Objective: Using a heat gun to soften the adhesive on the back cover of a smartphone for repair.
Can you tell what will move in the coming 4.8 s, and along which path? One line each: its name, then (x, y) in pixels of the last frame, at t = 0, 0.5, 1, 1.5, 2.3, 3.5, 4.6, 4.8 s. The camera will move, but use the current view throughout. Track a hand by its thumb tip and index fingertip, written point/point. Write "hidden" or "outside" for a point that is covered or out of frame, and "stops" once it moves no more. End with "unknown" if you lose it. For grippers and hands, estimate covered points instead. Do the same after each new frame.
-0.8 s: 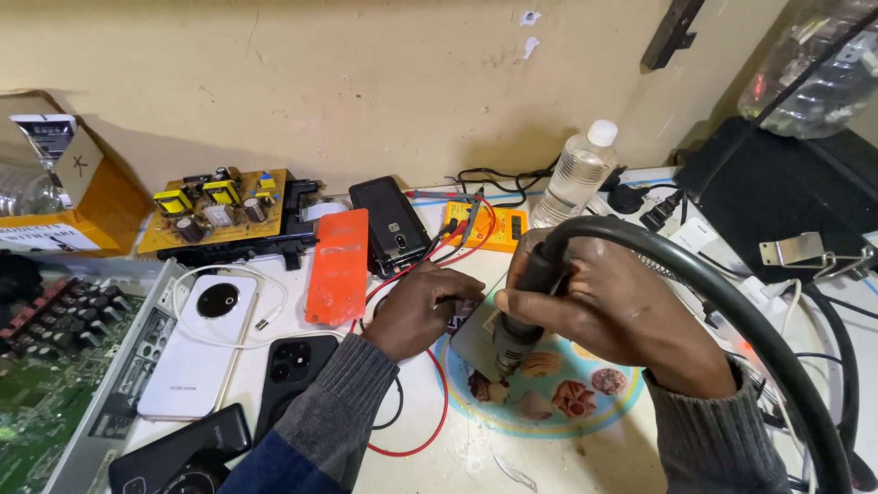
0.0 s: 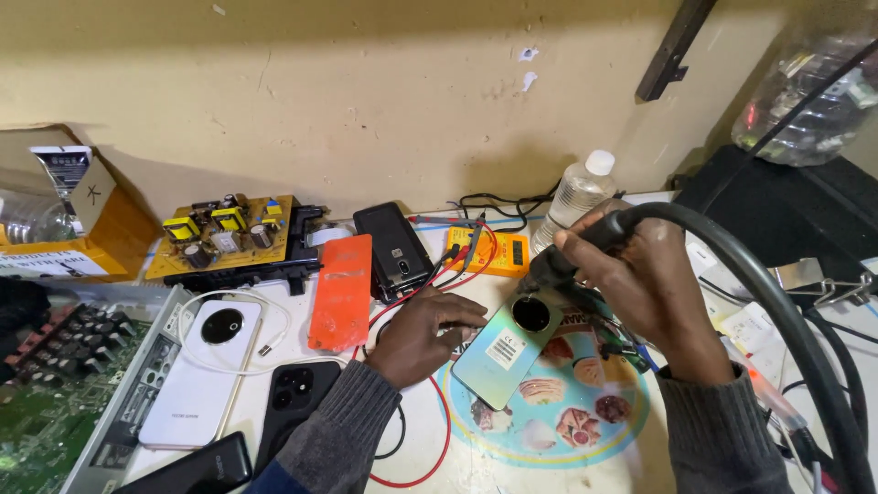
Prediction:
left hand: (469, 332)/(487, 326) (466, 332)/(486, 324) (466, 334)/(485, 329) (470, 332)/(484, 325) (471, 331)/(484, 325) (452, 325)/(480, 321) stops
right hand: (560, 238)/(568, 250) (537, 257)/(547, 263) (519, 271)/(532, 284) (576, 230)/(585, 250) (567, 278)/(583, 285) (498, 330)/(513, 335) (593, 258)/(601, 270) (548, 298)/(561, 302)

